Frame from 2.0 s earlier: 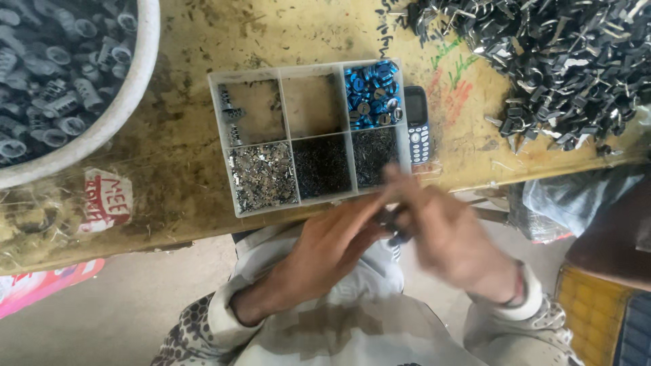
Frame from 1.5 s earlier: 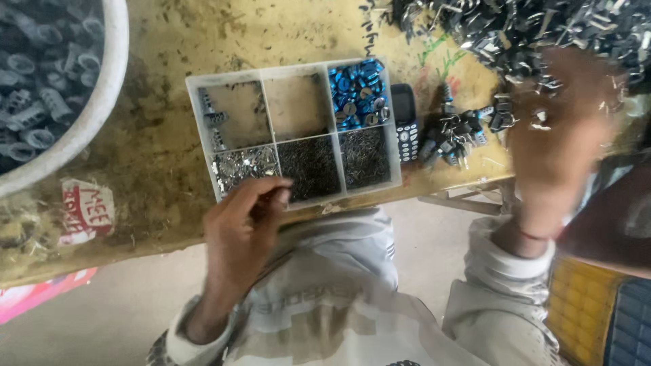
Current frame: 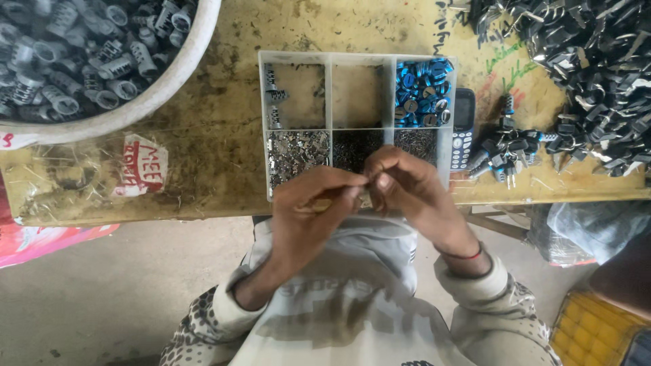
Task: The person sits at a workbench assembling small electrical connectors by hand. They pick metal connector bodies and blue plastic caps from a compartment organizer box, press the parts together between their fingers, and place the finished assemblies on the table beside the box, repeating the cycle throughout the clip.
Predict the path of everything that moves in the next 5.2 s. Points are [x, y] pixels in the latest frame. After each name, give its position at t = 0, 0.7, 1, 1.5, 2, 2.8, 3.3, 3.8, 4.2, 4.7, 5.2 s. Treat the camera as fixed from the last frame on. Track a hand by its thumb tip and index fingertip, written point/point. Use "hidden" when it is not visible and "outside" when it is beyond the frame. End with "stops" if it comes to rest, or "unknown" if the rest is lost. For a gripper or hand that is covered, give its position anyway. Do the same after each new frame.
grey slotted lock cylinder: [277, 96] [277, 96] [277, 96] [277, 96] [277, 96] [277, 96] [277, 96] [341, 127] [370, 196] [365, 193] [372, 210]
left hand: [351, 187]/[357, 174] [363, 202]/[372, 188] [360, 208]/[360, 197] [357, 203]/[360, 198] [365, 206]/[366, 200] [364, 213]/[369, 204] [359, 213]/[362, 205] [348, 192]/[352, 190] [363, 201]/[358, 198] [358, 197]/[357, 189] [367, 219]/[368, 203]
right hand: [379, 180]/[372, 179] [379, 192]/[368, 194] [374, 197]/[383, 180] [425, 170]/[430, 166] [443, 162]/[438, 158] [382, 217]/[387, 210] [386, 183]/[382, 167] [355, 142]/[361, 115] [385, 193]/[380, 178] [384, 204]/[380, 193] [430, 114]/[434, 98]

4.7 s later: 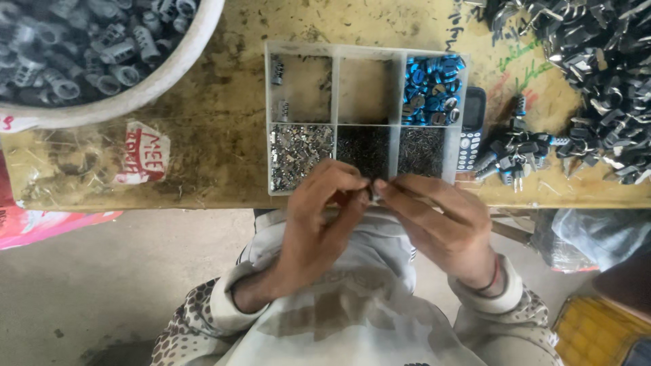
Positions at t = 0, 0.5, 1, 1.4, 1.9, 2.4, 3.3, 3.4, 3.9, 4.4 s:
grey slotted lock cylinder: [372, 190] [378, 208] hidden hidden hidden hidden [382, 207] [379, 209] [367, 215] [368, 207]
blue metal cap: hidden hidden hidden hidden hidden outside [385, 205] [382, 207] [366, 216] [367, 208]
left hand: [364, 194]/[364, 186] [372, 216]/[374, 201] [373, 218]/[380, 210] [373, 217]/[374, 213] [356, 188]/[361, 183] [367, 199]/[370, 193] [368, 225]/[376, 213] [362, 226]/[379, 207] [363, 222]/[371, 204] [362, 212]/[370, 196]
right hand: [391, 202]/[387, 190] [442, 111]/[447, 96] [453, 101]/[466, 95] [462, 150]/[465, 130] [529, 19]/[517, 20] outside [391, 213]/[393, 189] [389, 223]/[394, 190] [520, 179]/[521, 173] [542, 168]/[548, 168]

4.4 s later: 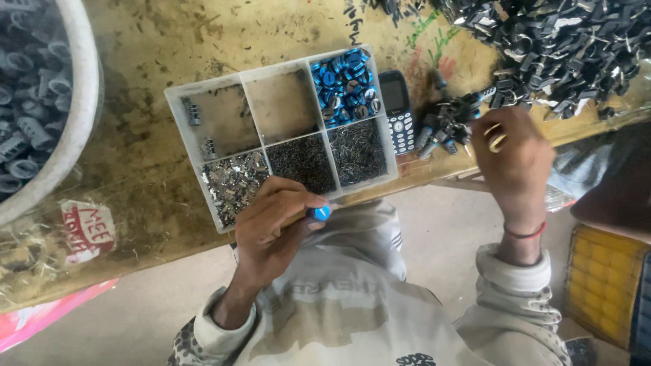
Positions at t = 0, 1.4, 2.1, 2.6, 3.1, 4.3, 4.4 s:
bunch of keys with blue-capped lock cylinders: [451, 120] [434, 156] [506, 145] [467, 94] stops
blue metal cap: [321, 212] [363, 208] hidden hidden hidden hidden hidden
left hand: [319, 217]/[319, 201] [358, 216]/[360, 192] [330, 195]/[319, 154] [261, 201]/[254, 198] [247, 210]/[242, 200] [279, 195]/[280, 182] [280, 194]/[280, 182]
right hand: [481, 124]/[486, 123] [399, 187]/[402, 179] [516, 115]/[536, 64] [329, 181]/[318, 169] [325, 183]/[310, 167] [323, 171]/[325, 163] [322, 171]/[327, 164]

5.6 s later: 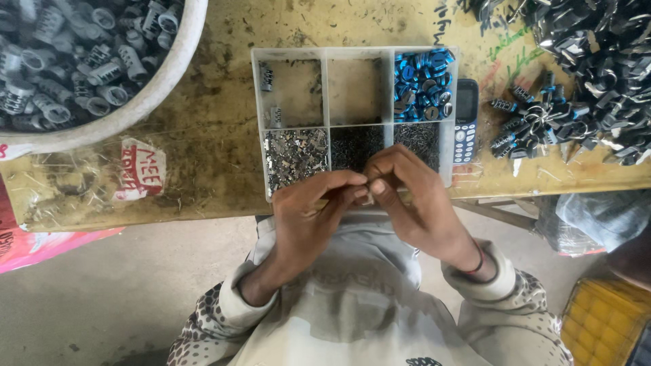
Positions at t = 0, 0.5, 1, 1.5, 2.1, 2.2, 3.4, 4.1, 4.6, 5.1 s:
grey slotted lock cylinder: [267, 78] [267, 78] [267, 78] [267, 78] [267, 78] [267, 78] [267, 78] [272, 75] [378, 181] [371, 197]
left hand: [356, 185]/[357, 171] [358, 194]/[363, 180] [364, 191]/[368, 184] [366, 191]/[371, 191] [362, 198]/[369, 194] [366, 200]/[370, 194] [368, 206]/[369, 198] [356, 202]/[359, 198] [353, 195]/[361, 192] [361, 206]/[357, 205]
right hand: [376, 185]/[372, 180] [375, 185]/[374, 168] [408, 170]/[410, 160] [433, 160]/[431, 154] [440, 165]/[438, 159] [442, 164]/[436, 160] [384, 206]/[380, 199] [283, 86]/[284, 68] [381, 191]/[377, 164] [389, 193]/[373, 183]

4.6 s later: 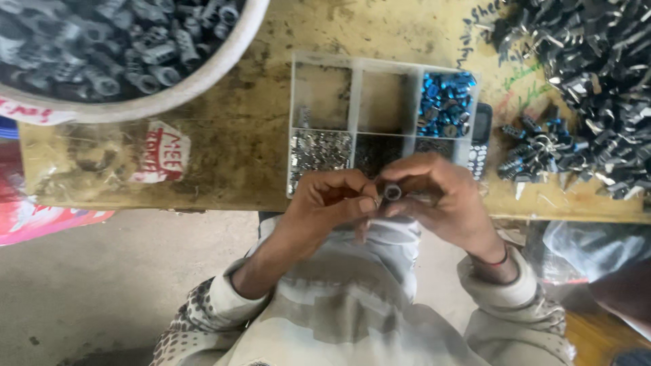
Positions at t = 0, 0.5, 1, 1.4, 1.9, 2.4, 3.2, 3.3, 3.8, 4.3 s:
grey slotted lock cylinder: [392, 192] [386, 206] [381, 208] [375, 199] hidden hidden [395, 225] [399, 232] [399, 233] [393, 236]
blue metal cap: hidden hidden hidden hidden [438, 143] [383, 212] [392, 226] [395, 233] [394, 234] [388, 238]
left hand: [366, 204]/[373, 202] [372, 215]/[367, 214] [370, 212]/[364, 209] [365, 209]/[367, 193] [375, 216]/[382, 208] [360, 227]/[374, 215] [389, 236]/[398, 215] [393, 242]/[400, 220] [391, 248]/[400, 224] [386, 249]/[395, 225]
right hand: [390, 203]/[391, 176] [398, 205]/[386, 194] [395, 218]/[387, 204] [398, 193]/[398, 174] [441, 164]/[436, 148] [392, 218]/[397, 204] [526, 195]/[531, 189] [531, 194]/[535, 190] [497, 184]/[496, 169] [504, 177]/[513, 167]

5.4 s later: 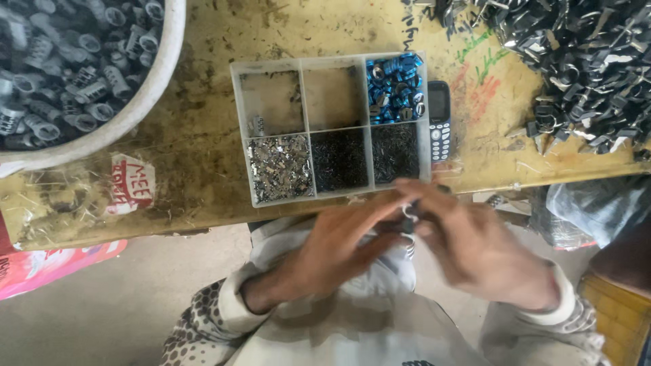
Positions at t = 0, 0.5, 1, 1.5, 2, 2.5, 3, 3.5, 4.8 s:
bunch of keys with blue-capped lock cylinders: [417, 216] [521, 134] stops
left hand: [403, 248]/[406, 195] [304, 188]/[304, 171] [283, 189]/[282, 182] [293, 202]/[293, 192] [298, 197]/[298, 183] [300, 188]/[297, 176] [286, 192]/[278, 186] [294, 200]/[295, 188] [346, 203]/[350, 200]
right hand: [441, 229]/[437, 185] [632, 84]/[625, 54] [356, 188]/[340, 167] [355, 188]/[350, 176] [360, 175]/[355, 168] [362, 169]/[368, 162] [345, 182]/[349, 176] [347, 183]/[348, 184] [406, 174]/[408, 162]

